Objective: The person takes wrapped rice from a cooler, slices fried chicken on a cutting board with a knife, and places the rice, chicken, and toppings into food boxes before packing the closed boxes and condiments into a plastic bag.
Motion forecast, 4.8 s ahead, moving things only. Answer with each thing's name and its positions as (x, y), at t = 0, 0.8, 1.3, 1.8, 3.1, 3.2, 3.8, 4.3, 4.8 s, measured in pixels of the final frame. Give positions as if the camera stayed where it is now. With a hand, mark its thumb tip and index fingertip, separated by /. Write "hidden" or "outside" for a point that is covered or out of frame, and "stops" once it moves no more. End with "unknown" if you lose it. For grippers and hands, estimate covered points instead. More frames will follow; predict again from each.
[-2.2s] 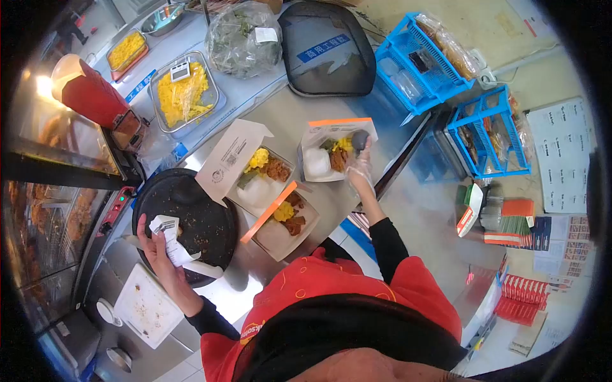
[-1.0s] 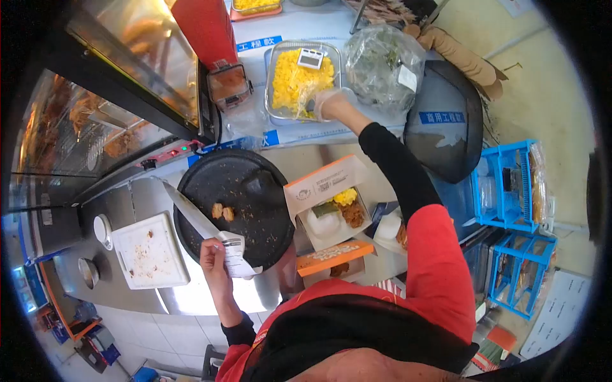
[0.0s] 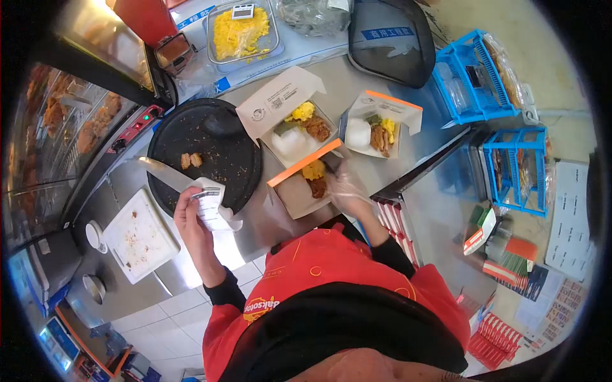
white paper order receipt: (214, 204) (224, 181) (246, 155) (366, 139) (433, 119) stops
small black measuring scoop: (332, 161) (297, 44) (262, 39) stops
clear sauce packet: hidden hidden hidden hidden hidden hidden (503, 89) (530, 99) (506, 94)
left hand: (192, 199)/(196, 191) (210, 194)/(208, 168) (225, 172)/(237, 139) (358, 138)/(357, 116) (428, 114)/(430, 99) stops
right hand: (325, 179)/(335, 168) (300, 56)/(304, 47) (276, 32)/(276, 19) (537, 131)/(536, 127) (524, 91)/(523, 96) (518, 84)/(518, 89) (513, 82)/(512, 85) (542, 102)/(543, 102) (513, 98)/(516, 103)

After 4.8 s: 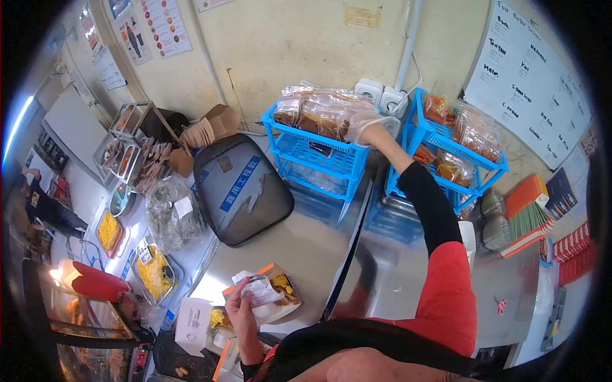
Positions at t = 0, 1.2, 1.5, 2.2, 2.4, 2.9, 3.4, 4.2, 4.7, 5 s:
white paper order receipt: (258, 289) outside outside outside hidden hidden hidden (489, 304) (414, 310) (398, 310)
clear sauce packet: (354, 122) (286, 296) (278, 294) stops
clear sauce packet: (354, 126) (287, 303) (261, 351) (264, 357) stops
black and white pen: hidden hidden hidden hidden hidden hidden hidden hidden (516, 326) (445, 306)
left hand: (250, 293)/(245, 279) outside outside outside outside outside (324, 372)/(314, 370) (488, 315)/(496, 297) (414, 322)/(418, 304) (399, 325)/(398, 308)
right hand: (348, 132)/(358, 129) (266, 322)/(282, 316) (240, 355)/(244, 346) outside/(163, 365) outside outside (373, 377)/(367, 371) outside (521, 330)/(519, 330) (443, 307)/(444, 305)

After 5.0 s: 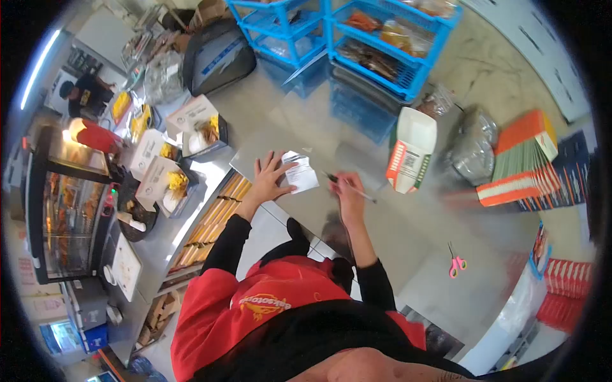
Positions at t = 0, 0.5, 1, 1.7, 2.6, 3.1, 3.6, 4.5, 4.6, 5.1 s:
orange Mang Katsu food box: (199, 129) (199, 129) (199, 129) (199, 129) (199, 129) (199, 129) (199, 129) (202, 140) (207, 140) (207, 127)
black and white pen: (350, 188) (331, 183) (334, 173) (342, 151) stops
right hand: (338, 179)/(341, 177) (298, 168)/(307, 172) (318, 150)/(319, 150) (164, 164)/(163, 150) (161, 166)/(161, 157) (183, 179)/(173, 166) (183, 185)/(181, 178) (204, 137)/(202, 121) (210, 140)/(206, 122) (184, 124)/(186, 117)

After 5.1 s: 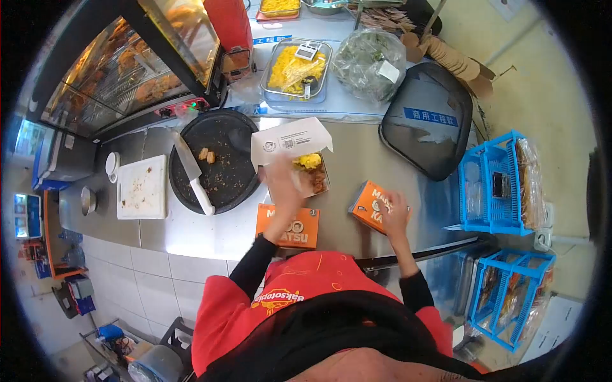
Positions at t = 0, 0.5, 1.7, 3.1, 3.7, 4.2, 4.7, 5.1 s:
white paper order receipt: (397, 319) (397, 319) (397, 319) (397, 319) (397, 319) (420, 244) (406, 219) (408, 278)
orange Mang Katsu food box: (288, 226) (288, 226) (288, 226) (310, 247) hidden hidden hidden hidden
orange Mang Katsu food box: (295, 159) (299, 175) (312, 160) (323, 227) (398, 209) (395, 207) (376, 207) (387, 262)
left hand: (305, 175)/(289, 156) (266, 185)/(265, 179) (290, 180)/(305, 146) (291, 225)/(296, 214) (375, 197)/(377, 194) (366, 178)/(376, 188) unknown
right hand: (377, 202)/(385, 195) (330, 166)/(329, 157) (332, 174)/(340, 163) (340, 241)/(366, 220) (410, 318)/(427, 295) (416, 243)/(411, 239) (403, 222)/(392, 214) (395, 276)/(396, 258)

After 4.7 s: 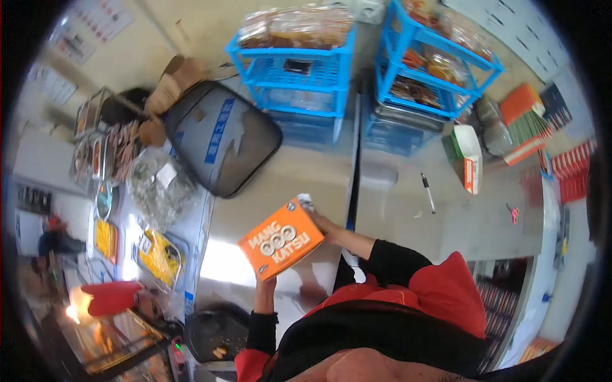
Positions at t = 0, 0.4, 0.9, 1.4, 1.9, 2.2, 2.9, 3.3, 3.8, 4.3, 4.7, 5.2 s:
white paper order receipt: (305, 202) (362, 220) (435, 186) (476, 217) (493, 232) (498, 238) (507, 248) stops
orange Mang Katsu food box: (281, 240) (313, 257) (386, 182) (434, 200) (456, 218) (498, 222) (505, 218) stops
orange Mang Katsu food box: hidden hidden hidden hidden hidden (480, 224) (510, 188) hidden hidden hidden hidden hidden
clear plastic bag: hidden hidden hidden hidden (476, 123) (476, 123) (476, 123) (476, 123) (477, 124) (480, 124) (520, 130) (556, 150)
blue tape dispenser: hidden hidden (554, 288) (554, 288) (554, 288) (554, 288) (534, 248) (528, 257) stops
right hand: (306, 208)/(298, 214) (355, 240)/(338, 230) (429, 188)/(409, 183) (474, 220)/(460, 206) (471, 236)/(466, 223) (504, 238)/(501, 230) (528, 231)/(534, 230) (494, 128)/(493, 124) (493, 130)/(493, 128) (496, 128)/(495, 127) (540, 137)/(535, 135) (541, 139)/(542, 135)

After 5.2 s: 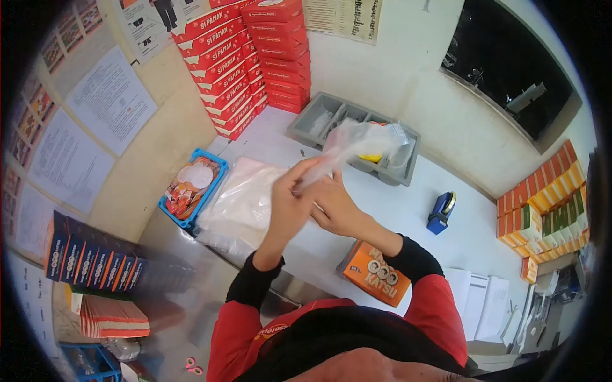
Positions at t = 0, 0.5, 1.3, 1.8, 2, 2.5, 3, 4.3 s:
orange Mang Katsu food box: (378, 273) (378, 273) (378, 273) (378, 273) (378, 273) (378, 271) (372, 231) (298, 248)
clear plastic bag: (349, 148) (274, 202) (303, 198) (318, 191) (329, 181) (344, 191) (356, 191) (305, 263)
left hand: (311, 181)/(317, 163) (194, 201)/(196, 183) (261, 204)/(266, 203) (292, 205)/(281, 181) (281, 160)/(287, 143) (328, 212)/(329, 204) (359, 211)/(361, 207) (318, 292)/(327, 287)
right hand: (302, 210)/(299, 202) (328, 201)/(340, 175) (345, 183)/(345, 183) (350, 170)/(359, 179) (386, 153)/(379, 146) (376, 256)/(371, 244) (375, 211)/(368, 214) (318, 253)/(316, 249)

